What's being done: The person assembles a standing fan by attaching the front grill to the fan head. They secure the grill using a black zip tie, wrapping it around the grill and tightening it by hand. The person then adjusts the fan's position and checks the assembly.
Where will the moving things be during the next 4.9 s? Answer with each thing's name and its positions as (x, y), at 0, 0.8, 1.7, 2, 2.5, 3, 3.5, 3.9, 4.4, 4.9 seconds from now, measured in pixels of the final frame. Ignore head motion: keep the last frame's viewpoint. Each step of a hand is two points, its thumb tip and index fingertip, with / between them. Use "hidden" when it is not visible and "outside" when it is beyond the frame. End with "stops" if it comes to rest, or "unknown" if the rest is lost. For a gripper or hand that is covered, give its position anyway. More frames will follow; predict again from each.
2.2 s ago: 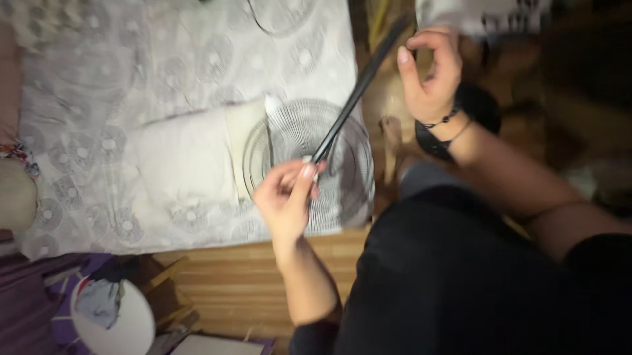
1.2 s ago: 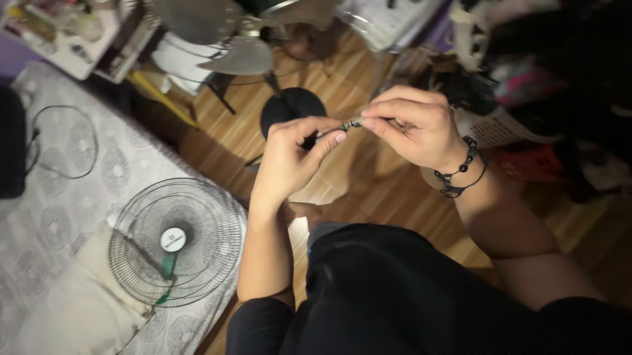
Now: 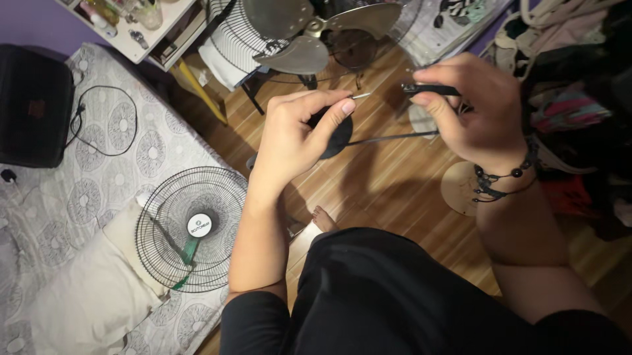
black plastic fan rim ring: (385, 137) (270, 127) (179, 247) (120, 297) outside outside outside outside (213, 201) (323, 139)
round wire front grill with white logo: (199, 227) (199, 227) (199, 227) (199, 227) (173, 234) (166, 229) (135, 222) (120, 149) (328, 54) (367, 14)
left hand: (351, 105)/(347, 95) (254, 130)/(257, 137) (186, 259)/(193, 256) outside outside outside outside outside (159, 162)/(174, 161) (255, 107)/(269, 111)
right hand: (417, 95)/(421, 81) (272, 133)/(270, 124) (174, 271)/(159, 261) (112, 200)/(116, 197) (200, 210)/(220, 205) (186, 193)/(200, 202) (161, 159)/(182, 169) (237, 52)/(246, 81) outside/(465, 19) outside

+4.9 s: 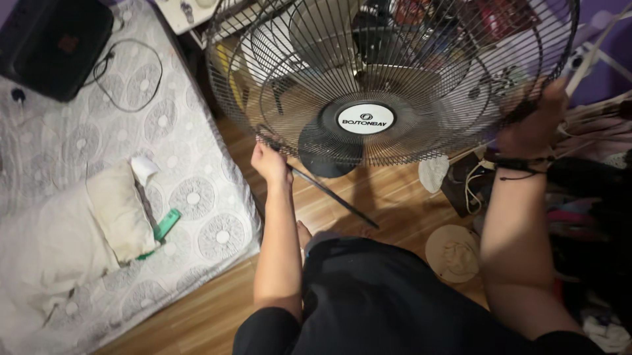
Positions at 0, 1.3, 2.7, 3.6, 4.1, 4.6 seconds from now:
black plastic fan rim ring: (314, 181) (82, 260) (93, 290) (146, 159) (223, 143) (203, 135)
round wire front grill with white logo: (373, 94) (186, 149) (132, 205) (123, 204) stops
left hand: (262, 138)/(273, 144) (88, 253)/(99, 253) (104, 286)/(112, 289) (85, 211)/(132, 220) (39, 255)/(93, 263) (163, 150)/(196, 172)
right hand: (563, 89)/(534, 95) (299, 106)/(303, 129) (179, 184)/(192, 190) (207, 121)/(201, 122) (364, 62)/(357, 50) (414, 73)/(411, 77)

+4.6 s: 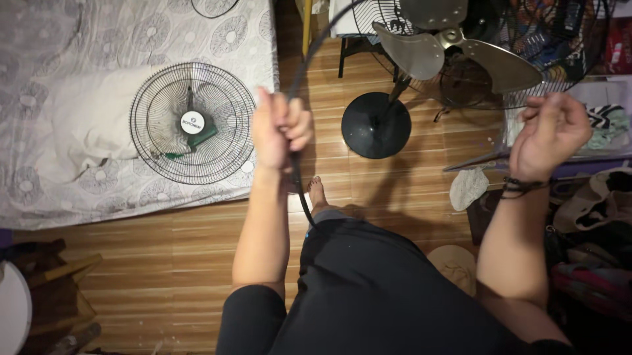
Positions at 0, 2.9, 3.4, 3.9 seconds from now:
black plastic fan rim ring: (298, 89) (310, 106) (270, 63) (252, 76)
right hand: (551, 95)/(544, 98) (372, 44)/(386, 42) (314, 91)/(339, 73) (291, 103)/(307, 89)

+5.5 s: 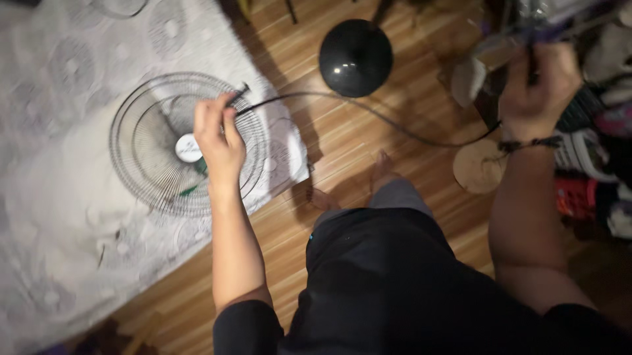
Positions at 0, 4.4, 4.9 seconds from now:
black plastic fan rim ring: (370, 110) outside outside
left hand: (230, 108)/(231, 96) outside (345, 19)/(339, 9)
right hand: (522, 55)/(525, 53) outside outside

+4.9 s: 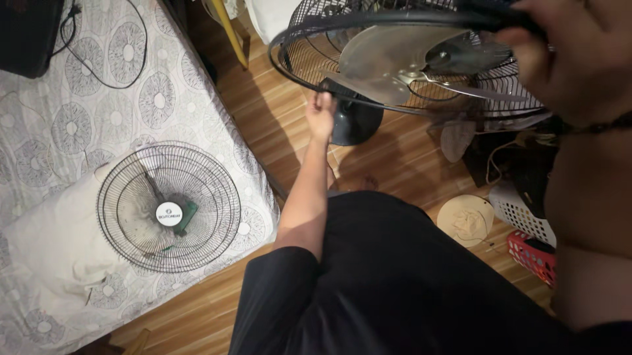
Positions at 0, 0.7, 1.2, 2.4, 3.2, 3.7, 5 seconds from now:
black plastic fan rim ring: (410, 64) (391, 77) (408, 59) (404, 56) (411, 54) (411, 52) (356, 63)
left hand: (326, 92)/(321, 81) (354, 96)/(353, 95) (346, 94)/(345, 93) (346, 96)/(346, 95) (348, 98)/(348, 96) (348, 97)/(347, 96) (341, 96)/(341, 93)
right hand: (507, 50)/(523, 31) (508, 63)/(499, 42) (564, 70)/(597, 35) outside outside outside unknown

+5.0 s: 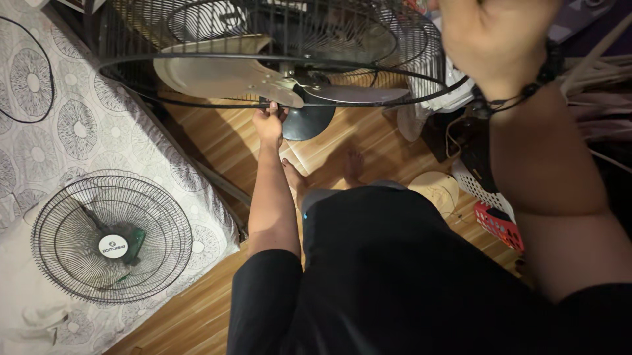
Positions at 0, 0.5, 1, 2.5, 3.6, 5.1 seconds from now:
black plastic fan rim ring: (281, 64) (275, 58) (317, 46) (319, 53) (295, 176) (329, 154)
left hand: (273, 102)/(273, 98) (272, 95)/(274, 93) (214, 77)/(214, 69) (151, 41)/(130, 15) (242, 167)/(233, 165) (309, 178)/(260, 168)

